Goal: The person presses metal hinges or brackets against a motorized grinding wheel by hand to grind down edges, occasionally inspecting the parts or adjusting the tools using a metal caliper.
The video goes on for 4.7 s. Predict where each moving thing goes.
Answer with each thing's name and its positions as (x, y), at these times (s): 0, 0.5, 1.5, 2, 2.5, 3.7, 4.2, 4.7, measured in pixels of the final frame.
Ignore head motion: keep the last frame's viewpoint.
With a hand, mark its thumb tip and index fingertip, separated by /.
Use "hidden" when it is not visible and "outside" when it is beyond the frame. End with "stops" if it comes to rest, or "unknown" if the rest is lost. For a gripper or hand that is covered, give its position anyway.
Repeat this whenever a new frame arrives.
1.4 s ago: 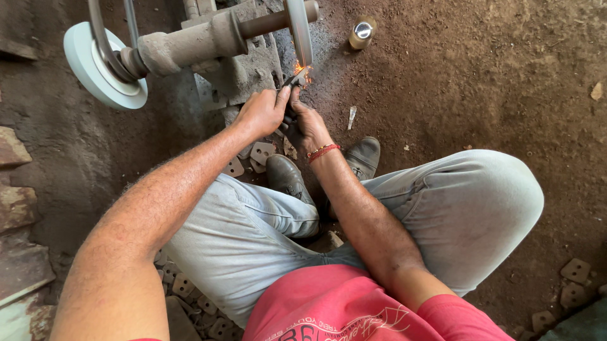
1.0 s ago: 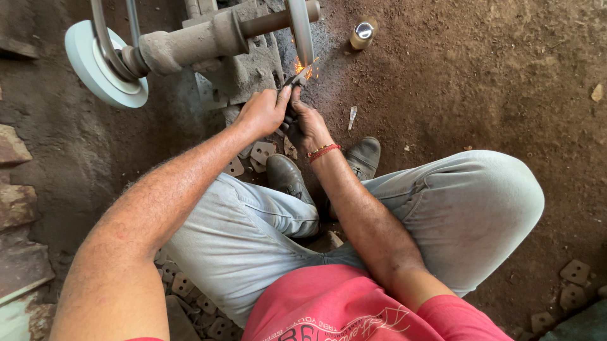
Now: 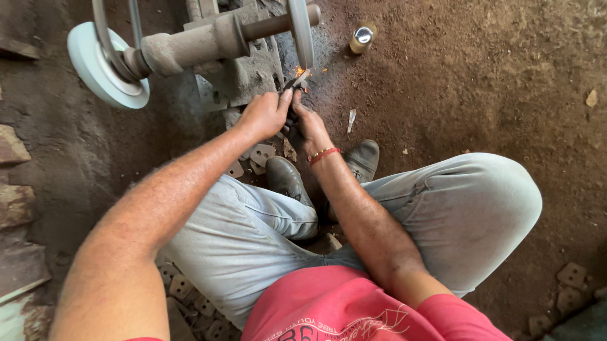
left hand: (291, 91)/(283, 113) (292, 110)/(276, 100) (293, 96)/(283, 113) stops
right hand: (300, 92)/(283, 102) (302, 105)/(288, 103) (301, 92)/(284, 100) stops

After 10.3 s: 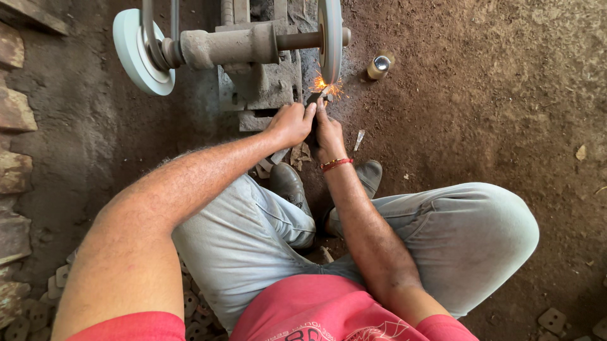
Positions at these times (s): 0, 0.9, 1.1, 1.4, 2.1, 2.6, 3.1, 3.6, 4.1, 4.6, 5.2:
left hand: (315, 105)/(302, 123) (313, 105)/(304, 121) (312, 106)/(302, 123) (313, 104)/(304, 121) (315, 115)/(301, 119) (312, 124)/(298, 117) (312, 125)/(297, 117) (315, 109)/(303, 117) (317, 104)/(307, 115) stops
right hand: (323, 101)/(308, 110) (320, 100)/(307, 112) (320, 100)/(307, 113) (320, 100)/(306, 113) (323, 111)/(305, 108) (324, 115)/(299, 111) (323, 114)/(301, 109) (324, 106)/(307, 105) stops

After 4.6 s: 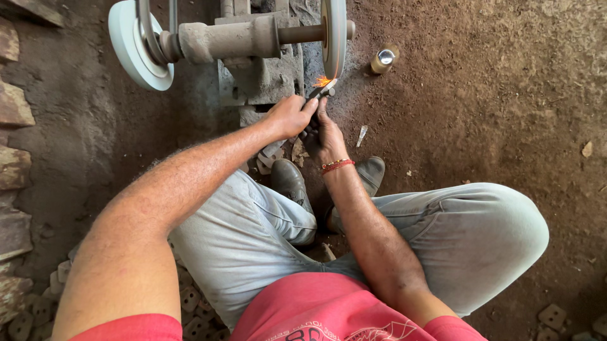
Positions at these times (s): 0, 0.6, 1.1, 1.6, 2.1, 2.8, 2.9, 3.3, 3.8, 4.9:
dark metal tool holder with cutting bit: (315, 95) (316, 94) (314, 94) (313, 95) (314, 94) (313, 94) (313, 93) (312, 96) (312, 107) (322, 122)
left hand: (316, 100)/(305, 118) (317, 101)/(303, 117) (315, 101)/(304, 116) (315, 101)/(300, 116) (315, 102)/(301, 117) (313, 100)/(301, 115) (313, 100)/(301, 115) (313, 104)/(299, 119) (311, 113)/(298, 126) (319, 127)/(301, 132)
right hand: (327, 100)/(310, 103) (327, 101)/(312, 104) (325, 100)/(308, 105) (324, 101)/(308, 106) (324, 101)/(308, 106) (321, 100)/(306, 107) (322, 100)/(306, 106) (322, 104)/(305, 108) (313, 106)/(306, 123) (298, 314)/(297, 305)

